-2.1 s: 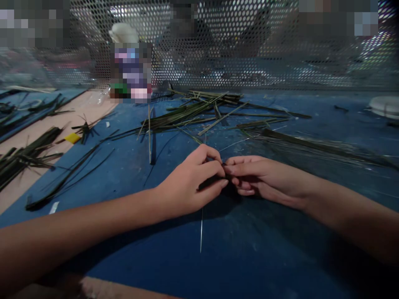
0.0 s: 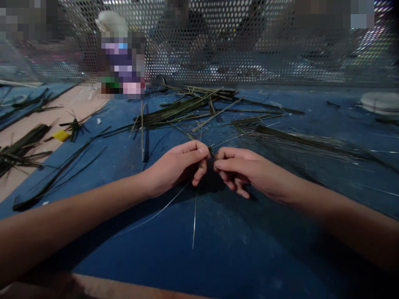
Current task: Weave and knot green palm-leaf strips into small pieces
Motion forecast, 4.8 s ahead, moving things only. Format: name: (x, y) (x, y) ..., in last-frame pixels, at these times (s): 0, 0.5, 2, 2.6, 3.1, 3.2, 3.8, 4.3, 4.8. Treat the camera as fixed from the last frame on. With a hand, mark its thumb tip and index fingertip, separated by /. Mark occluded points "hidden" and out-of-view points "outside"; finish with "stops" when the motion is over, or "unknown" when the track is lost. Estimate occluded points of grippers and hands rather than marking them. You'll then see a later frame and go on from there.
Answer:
small woven palm-leaf piece with thin stem: (211, 154) (215, 157) (212, 164) (198, 145) (206, 156) (205, 156) (213, 156) (208, 159) (211, 156)
left hand: (210, 152)/(206, 162) (215, 155)/(209, 169) (213, 162)/(208, 169) (202, 133)/(207, 142) (208, 140)/(218, 151) (209, 140)/(216, 149) (211, 150)/(214, 158) (207, 151)/(203, 162) (211, 153)/(208, 160)
right hand: (212, 163)/(219, 169) (217, 161)/(216, 161) (217, 171)/(218, 172) (210, 159)/(200, 159) (205, 159)/(199, 165) (206, 158)/(198, 164) (207, 160)/(211, 179) (205, 164)/(203, 177) (206, 164)/(207, 175)

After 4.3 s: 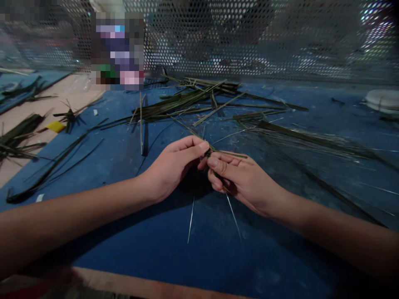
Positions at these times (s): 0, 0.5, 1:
right hand: (207, 158)/(205, 172) (208, 158)/(208, 169) (222, 148)/(222, 151)

